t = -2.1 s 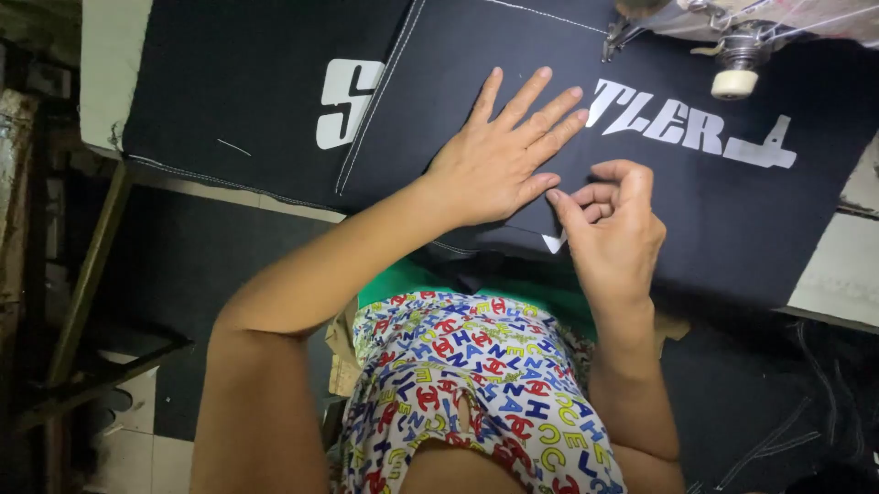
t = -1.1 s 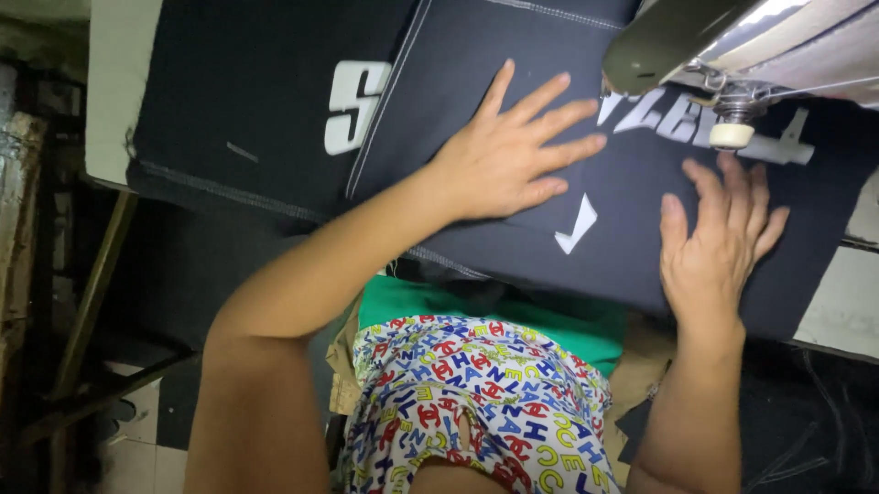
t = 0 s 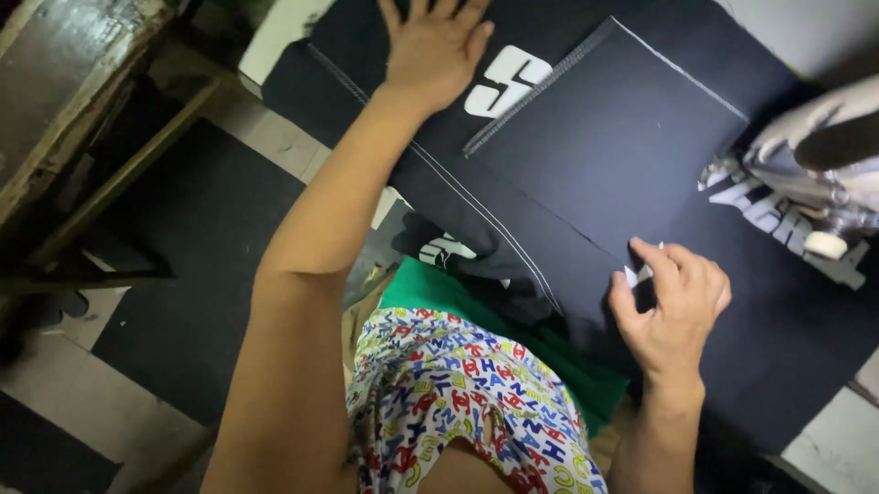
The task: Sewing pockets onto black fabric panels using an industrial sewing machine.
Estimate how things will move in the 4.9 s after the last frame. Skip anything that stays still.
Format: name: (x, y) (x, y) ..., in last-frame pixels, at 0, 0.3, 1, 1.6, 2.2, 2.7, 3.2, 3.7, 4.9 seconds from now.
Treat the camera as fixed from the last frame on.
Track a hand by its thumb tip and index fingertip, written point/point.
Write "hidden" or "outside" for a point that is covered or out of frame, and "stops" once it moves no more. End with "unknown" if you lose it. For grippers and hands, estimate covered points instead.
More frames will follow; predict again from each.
black printed fabric panel with pocket: (597, 172) (592, 161) (605, 161) (614, 169) (615, 173) (604, 165) (609, 160) (610, 167) (610, 169)
left hand: (486, 25)/outside (485, 26)/outside (617, 133)/(635, 72) (657, 117)/(656, 58) (660, 206)/(699, 194) (645, 218)/(676, 203) (640, 207)/(668, 206) (643, 219)/(660, 223) (629, 223)/(622, 222)
right hand: (621, 276)/(636, 247) (631, 260)/(630, 256) (727, 297)/(758, 274) (719, 248)/(711, 221) (667, 224)/(705, 216) (699, 280)/(705, 254) (703, 249)/(695, 243) (654, 234)/(654, 240) (655, 233)/(658, 235)

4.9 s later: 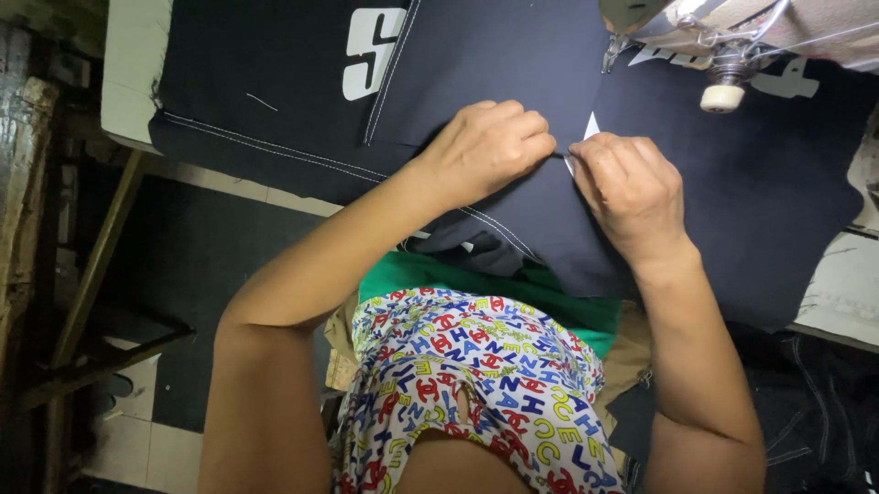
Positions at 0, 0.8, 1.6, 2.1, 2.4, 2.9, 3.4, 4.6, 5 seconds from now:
black printed fabric panel with pocket: (501, 93) (514, 58) (484, 44) (493, 52) (486, 61) (530, 133) (577, 148) (579, 157) (577, 155)
left hand: (545, 148)/(537, 149) (553, 118)/(570, 122) (568, 45)/(584, 51) (565, 49)/(582, 55) (545, 54)/(571, 51) (542, 45)/(535, 22) (542, 114)/(520, 26) (573, 134)/(592, 82) (570, 133)/(587, 86)
right hand: (574, 151)/(577, 152) (601, 165)/(597, 122) (581, 333)/(561, 316) (498, 280)/(484, 295) (566, 296)/(567, 280) (717, 273)/(839, 232) unknown

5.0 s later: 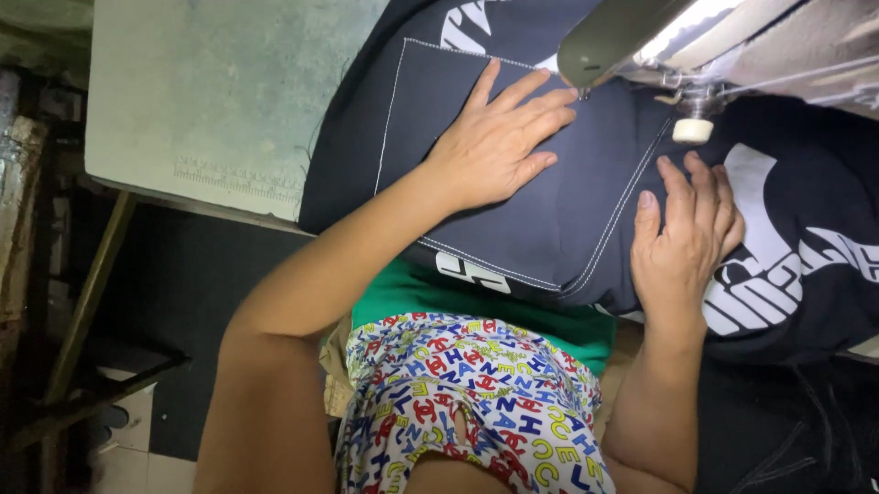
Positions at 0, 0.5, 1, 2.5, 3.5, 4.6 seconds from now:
black printed fabric panel with pocket: (563, 178) (564, 169) (572, 171) (572, 157) (561, 160) (576, 148)
left hand: (555, 159)/(569, 116) (501, 121)/(508, 62) (536, 190)/(550, 182) (541, 192)/(547, 185) (547, 229)/(577, 177) (494, 166)/(496, 97)
right hand: (645, 196)/(661, 165) (595, 229)/(593, 217) (539, 249)/(583, 226) (704, 207)/(716, 188) (543, 243)/(561, 235) (581, 267)/(553, 252)

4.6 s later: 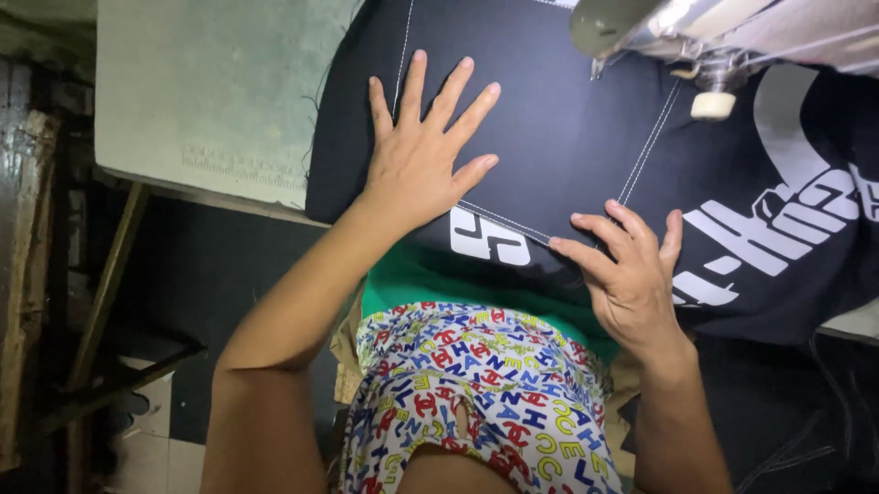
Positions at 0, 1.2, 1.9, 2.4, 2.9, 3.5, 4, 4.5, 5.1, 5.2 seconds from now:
black printed fabric panel with pocket: (577, 137) (562, 116) (564, 118) (555, 101) (555, 84) (551, 87) (543, 71) (552, 73) (486, 101) (475, 93)
left hand: (494, 156)/(495, 86) (549, 185)/(538, 185) (553, 180)/(548, 184) (541, 184)/(539, 184) (565, 126)/(557, 127) (576, 49)/(568, 53) outside unknown
right hand: (583, 258)/(554, 243) (557, 197)/(557, 192) (581, 207)/(574, 195) (605, 229)/(591, 195) (638, 174)/(619, 137) (676, 105)/(664, 75) (747, 286)/(873, 265) (741, 235)/(779, 215) (668, 127)/(627, 91) (649, 98)/(602, 89)

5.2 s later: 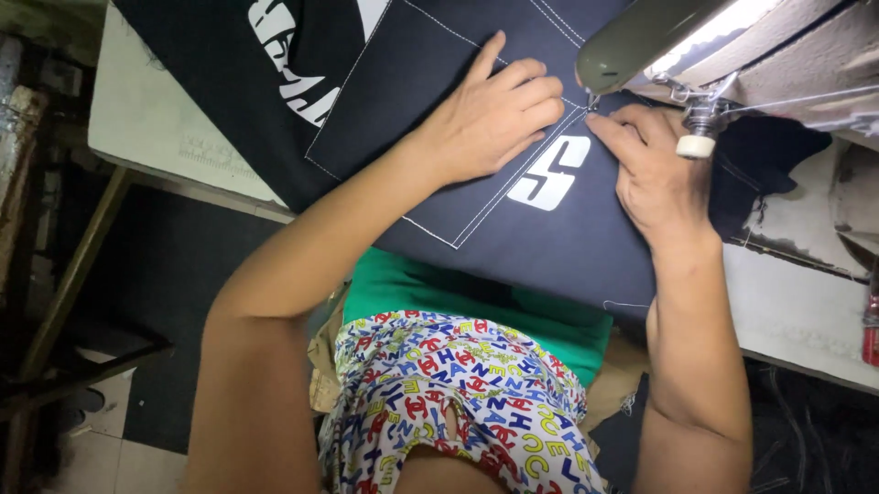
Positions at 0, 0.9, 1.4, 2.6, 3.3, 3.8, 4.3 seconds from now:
black printed fabric panel with pocket: (478, 117) (474, 121) (465, 123) (410, 146) (413, 151) (414, 149) (433, 147)
left hand: (540, 130)/(547, 114) (549, 132)/(562, 113) (532, 136)/(573, 114) (522, 145)/(528, 98) (520, 151)/(523, 104) (479, 69)/(471, 65) unknown

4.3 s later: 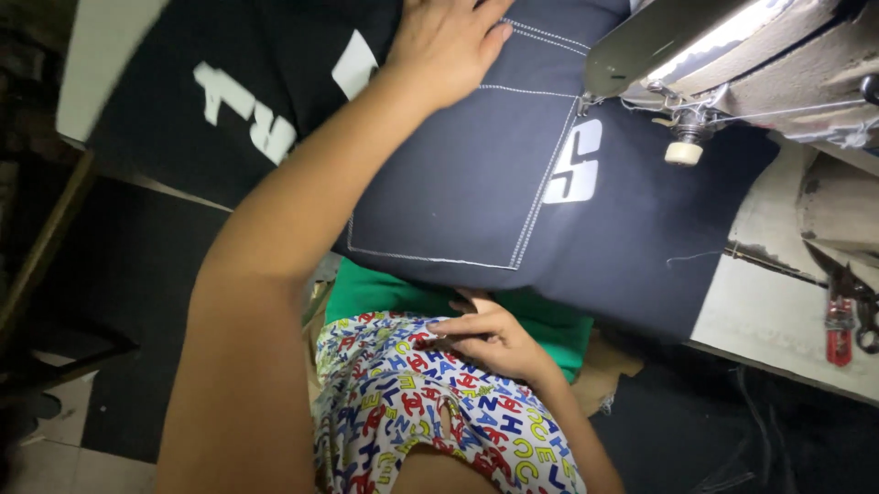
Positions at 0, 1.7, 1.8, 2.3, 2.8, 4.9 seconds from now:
black printed fabric panel with pocket: (453, 151) (506, 174) (511, 173) (507, 172) (502, 147) (498, 116)
dark metal scissors: (846, 287) (848, 262) (869, 257) stops
right hand: (452, 339)/(433, 328) (809, 302)/(832, 264) (763, 290)/(802, 256) (657, 284)/(663, 262) (695, 228)/(706, 203) unknown

